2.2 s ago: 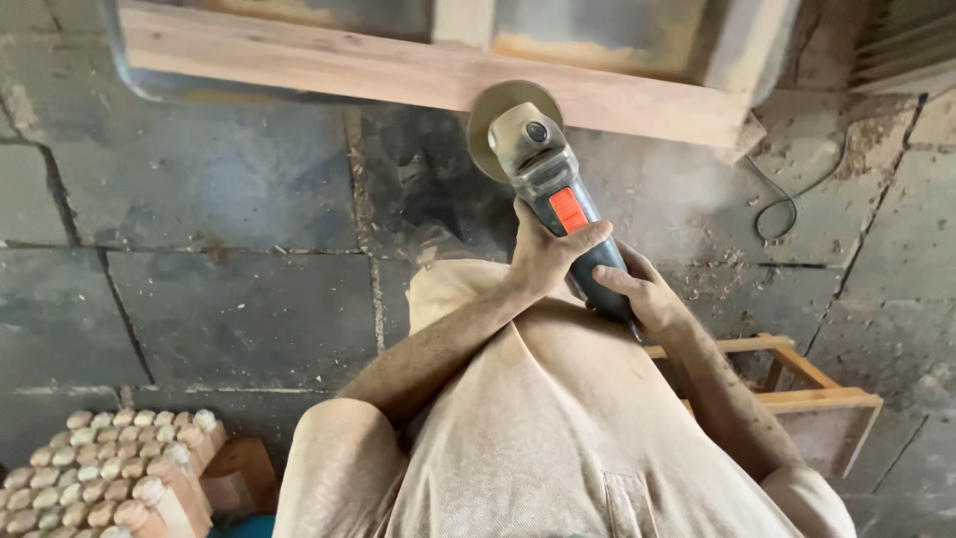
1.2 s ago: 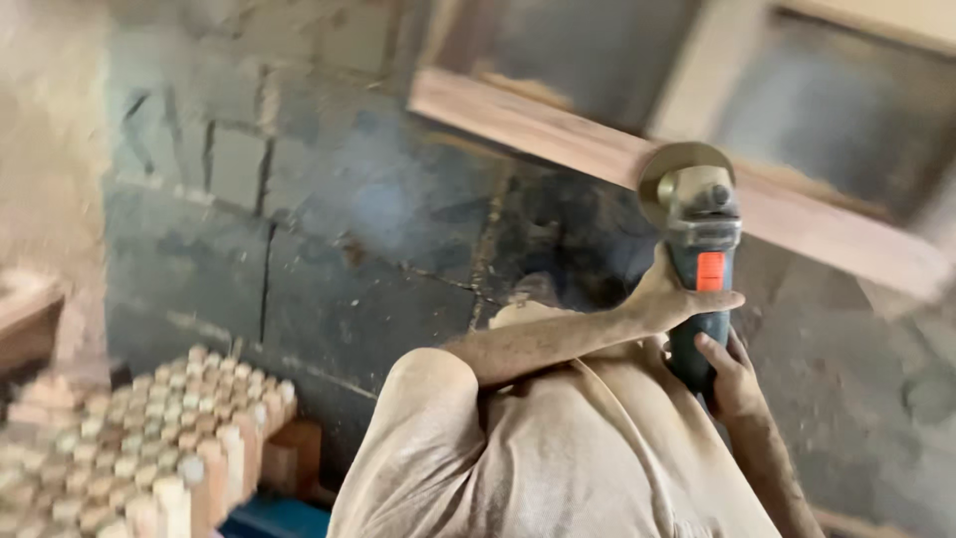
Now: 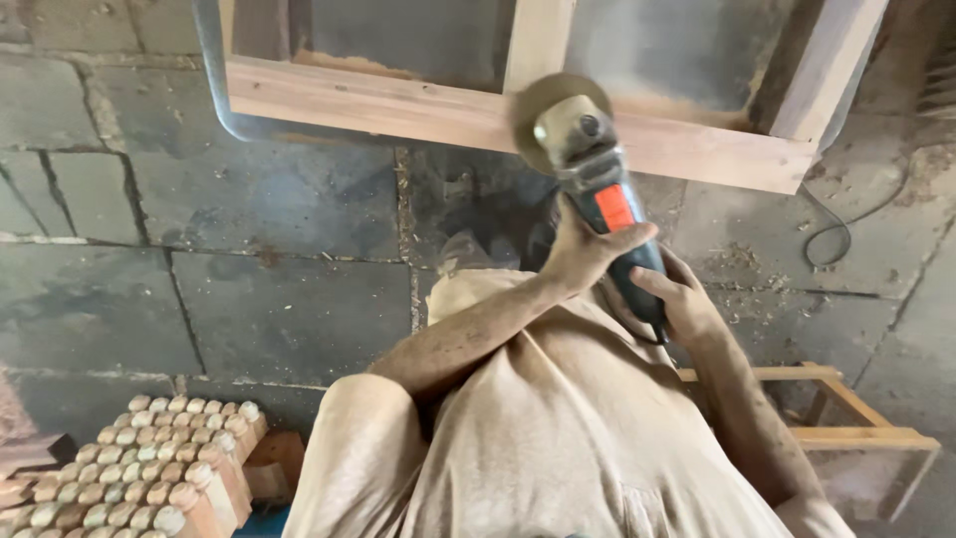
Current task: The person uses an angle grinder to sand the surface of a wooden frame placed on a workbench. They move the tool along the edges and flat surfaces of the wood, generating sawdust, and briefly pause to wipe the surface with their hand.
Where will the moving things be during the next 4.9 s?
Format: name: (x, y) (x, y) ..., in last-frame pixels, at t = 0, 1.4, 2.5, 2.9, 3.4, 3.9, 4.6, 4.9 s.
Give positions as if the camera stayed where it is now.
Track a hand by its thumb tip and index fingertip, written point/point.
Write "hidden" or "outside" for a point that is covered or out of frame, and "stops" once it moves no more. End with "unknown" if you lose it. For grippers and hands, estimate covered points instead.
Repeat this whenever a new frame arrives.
angle grinder with orange switch: (602, 197) (626, 219) (426, 212) (495, 219) (596, 224) (647, 225) (777, 256) (766, 258)
left hand: (647, 226)/(604, 184) (660, 262)/(620, 206) (460, 232)/(422, 197) (540, 240)/(503, 208) (645, 255)/(608, 209) (698, 260)/(649, 209) (812, 308)/(788, 245) (804, 305)/(782, 234)
right hand: (638, 275)/(628, 245) (635, 294)/(621, 275) (484, 270)/(484, 236) (548, 281)/(546, 240) (635, 292)/(620, 262) (678, 297)/(658, 270) (764, 324)/(731, 312) (737, 323)/(716, 306)

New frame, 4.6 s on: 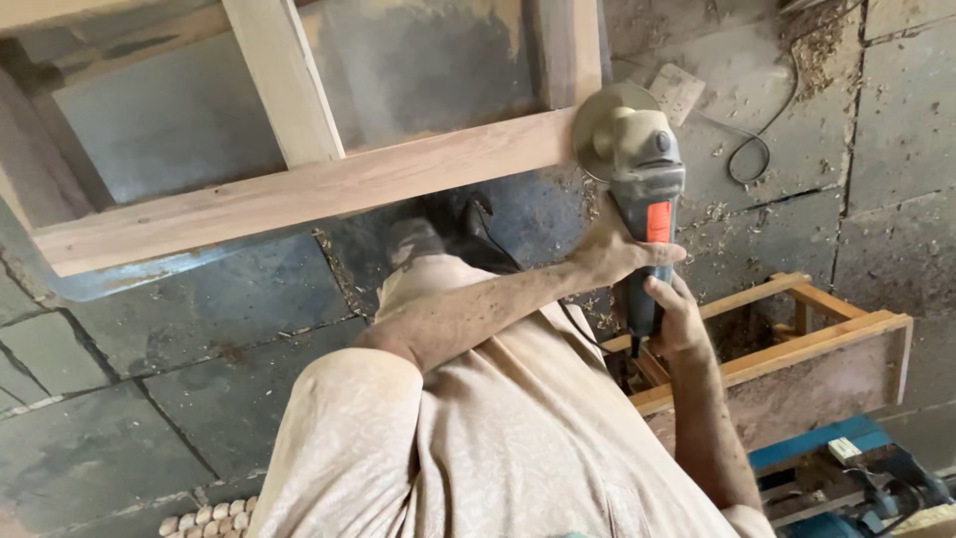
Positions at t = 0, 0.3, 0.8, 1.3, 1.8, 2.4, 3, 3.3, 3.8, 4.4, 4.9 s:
angle grinder with orange switch: (645, 209) (637, 213) (666, 67) (622, 110) (617, 165) (634, 235) (671, 101) (623, 74) (603, 146) (617, 213) (640, 208)
left hand: (680, 258)/(652, 195) (673, 257)/(640, 187) (706, 101)/(678, 51) (662, 145)/(622, 100) (651, 205)/(614, 145) (668, 283)/(636, 213) (714, 134)/(703, 79) (661, 107)/(623, 54) (642, 182)/(615, 136) (654, 257)/(632, 204) (678, 255)/(654, 188)
right hand: (652, 281)/(628, 272) (632, 284)/(616, 268) (653, 150)/(625, 145) (616, 196)/(603, 182) (612, 239)/(597, 227) (622, 306)/(607, 293) (650, 181)/(619, 167) (609, 164)/(593, 152) (596, 225)/(578, 215) (604, 286)/(587, 269) (624, 279)/(600, 260)

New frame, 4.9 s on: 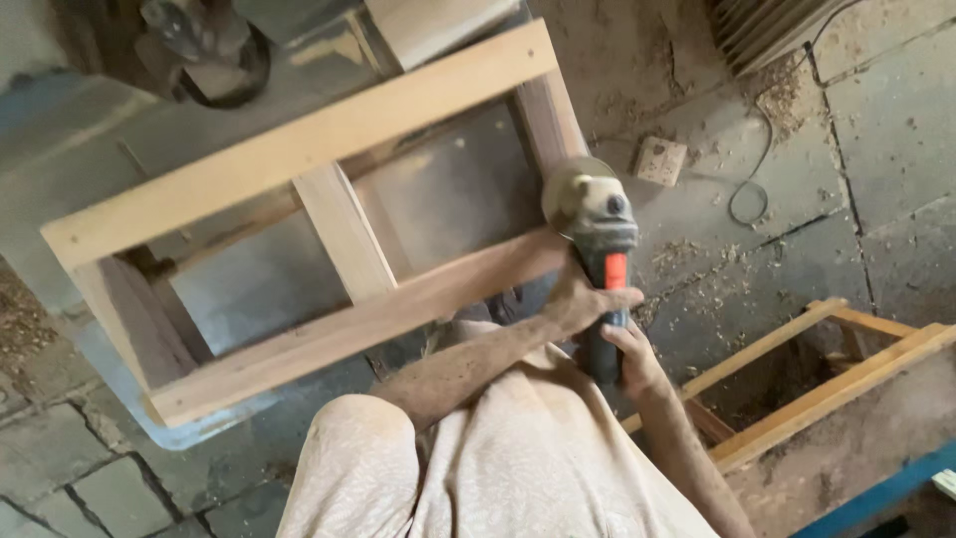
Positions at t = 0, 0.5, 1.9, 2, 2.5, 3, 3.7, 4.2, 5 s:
angle grinder with orange switch: (603, 262) (581, 151) (625, 309) (623, 303) (584, 158) (561, 208) (591, 280) (627, 299) (569, 177)
left hand: (639, 298)/(608, 243) (616, 172)/(584, 138) (654, 350)/(614, 290) (653, 341)/(613, 279) (621, 176)/(589, 135) (596, 237)/(572, 197) (626, 316)/(589, 262) (658, 339)/(613, 272) (601, 200)/(571, 164)
right hand: (606, 328)/(587, 313) (588, 219)/(575, 216) (622, 375)/(606, 357) (622, 366)/(606, 351) (592, 221)/(579, 219) (572, 277)/(561, 268) (601, 347)/(588, 331) (628, 368)/(610, 348) (575, 252)/(561, 247)

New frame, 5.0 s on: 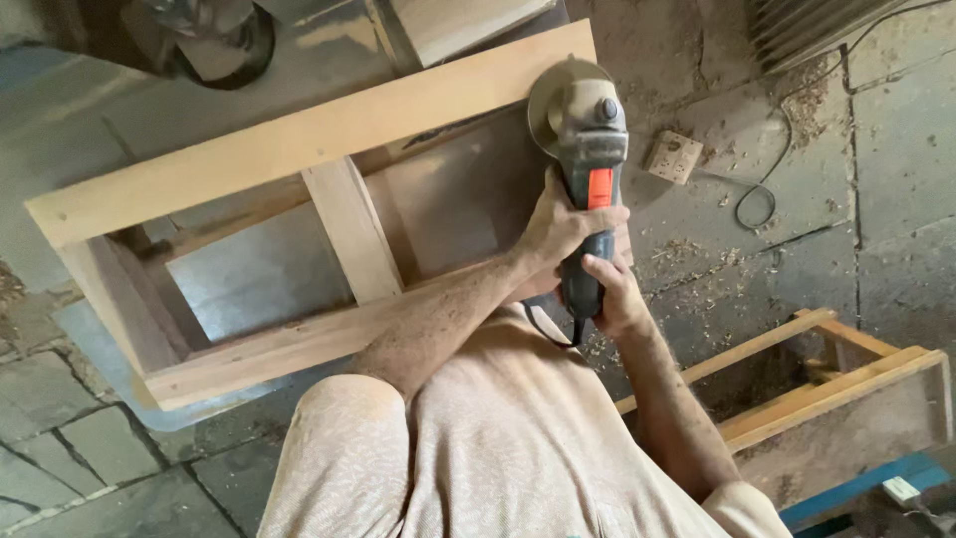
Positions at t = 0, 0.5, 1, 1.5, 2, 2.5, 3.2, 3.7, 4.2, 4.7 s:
angle grinder with orange switch: (589, 182) (585, 233) (589, 277) (635, 323) (603, 181) (628, 195) (632, 332) (628, 242) (607, 143) (592, 217)
left hand: (621, 212)/(592, 168) (621, 267)/(616, 235) (624, 317)/(586, 257) (663, 369)/(627, 300) (639, 213)/(615, 175) (664, 227)/(639, 180) (656, 382)/(624, 316) (658, 283)/(634, 220) (640, 173)/(605, 118) (634, 257)/(625, 234)
right hand: (588, 259)/(573, 251) (587, 305)/(576, 289) (594, 350)/(580, 333) (628, 393)/(610, 373) (606, 258)/(593, 241) (624, 270)/(609, 257) (618, 405)/(605, 378) (617, 316)/(605, 294) (597, 222)/(586, 202) (586, 295)/(577, 279)

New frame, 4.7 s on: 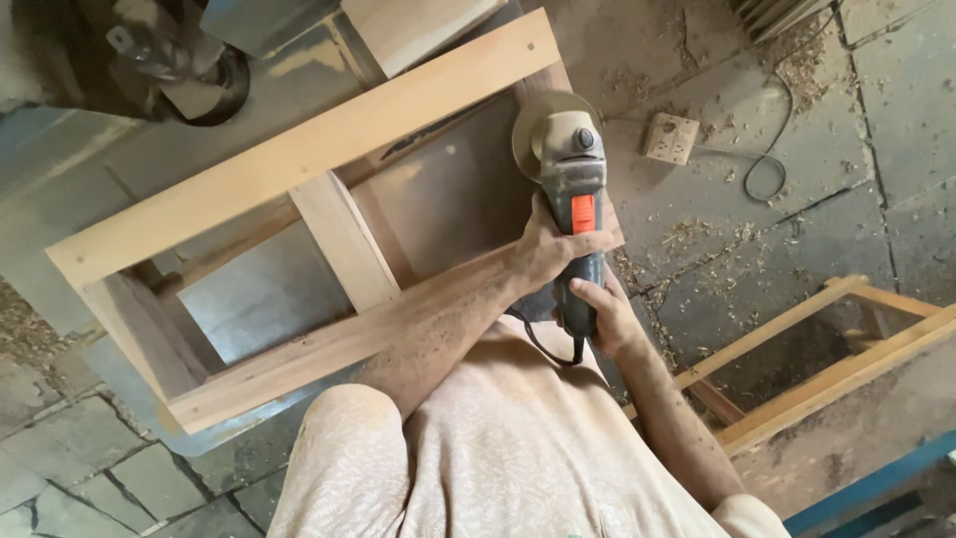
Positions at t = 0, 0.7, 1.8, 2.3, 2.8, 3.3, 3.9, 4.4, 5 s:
angle grinder with orange switch: (572, 206) (610, 293) (562, 147) (570, 218) (601, 269) (545, 269) (428, 292) (280, 353) (242, 392)
left hand: (613, 239)/(603, 218) (641, 334)/(606, 273) (597, 171)/(566, 131) (611, 254)/(598, 224) (632, 311)/(591, 245) (574, 306)/(548, 255) (448, 322)/(418, 280) (299, 372)/(286, 340) (258, 398)/(247, 383)
right hand: (576, 283)/(568, 269) (611, 365)/(596, 349) (568, 225)/(564, 214) (578, 297)/(571, 281) (607, 345)/(593, 325) (561, 337)/(547, 324) (460, 353)/(455, 342) (325, 405)/(331, 383) (296, 427)/(307, 379)

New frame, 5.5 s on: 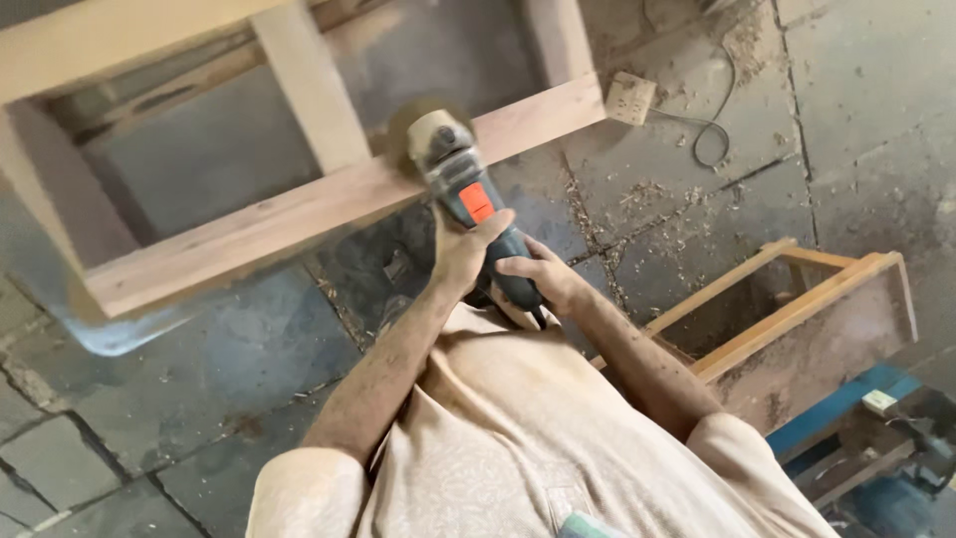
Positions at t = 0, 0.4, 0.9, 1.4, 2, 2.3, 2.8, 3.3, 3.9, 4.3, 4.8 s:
angle grinder with orange switch: (469, 197) (583, 157) (612, 156) (531, 170) (334, 232) (228, 273) (326, 260) (567, 216) (606, 119) (585, 9) (733, 169)
left hand: (504, 215)/(469, 186) (623, 173)/(576, 136) (646, 180)/(604, 139) (560, 191)/(526, 154) (354, 250)/(322, 225) (254, 279)/(242, 261) (357, 270)/(322, 245) (602, 241)/(565, 198) (638, 138)/(607, 103) (599, 42)/(579, 10) (570, 142)/(572, 90)
right hand: (502, 263)/(492, 240) (604, 223)/(590, 213) (624, 220)/(601, 217) (549, 234)/(532, 237) (381, 291)/(377, 280) (284, 327)/(292, 294) (376, 317)/(377, 280) (575, 283)/(562, 274) (600, 188)/(586, 182) (579, 93)/(570, 77) (692, 239)/(678, 216)

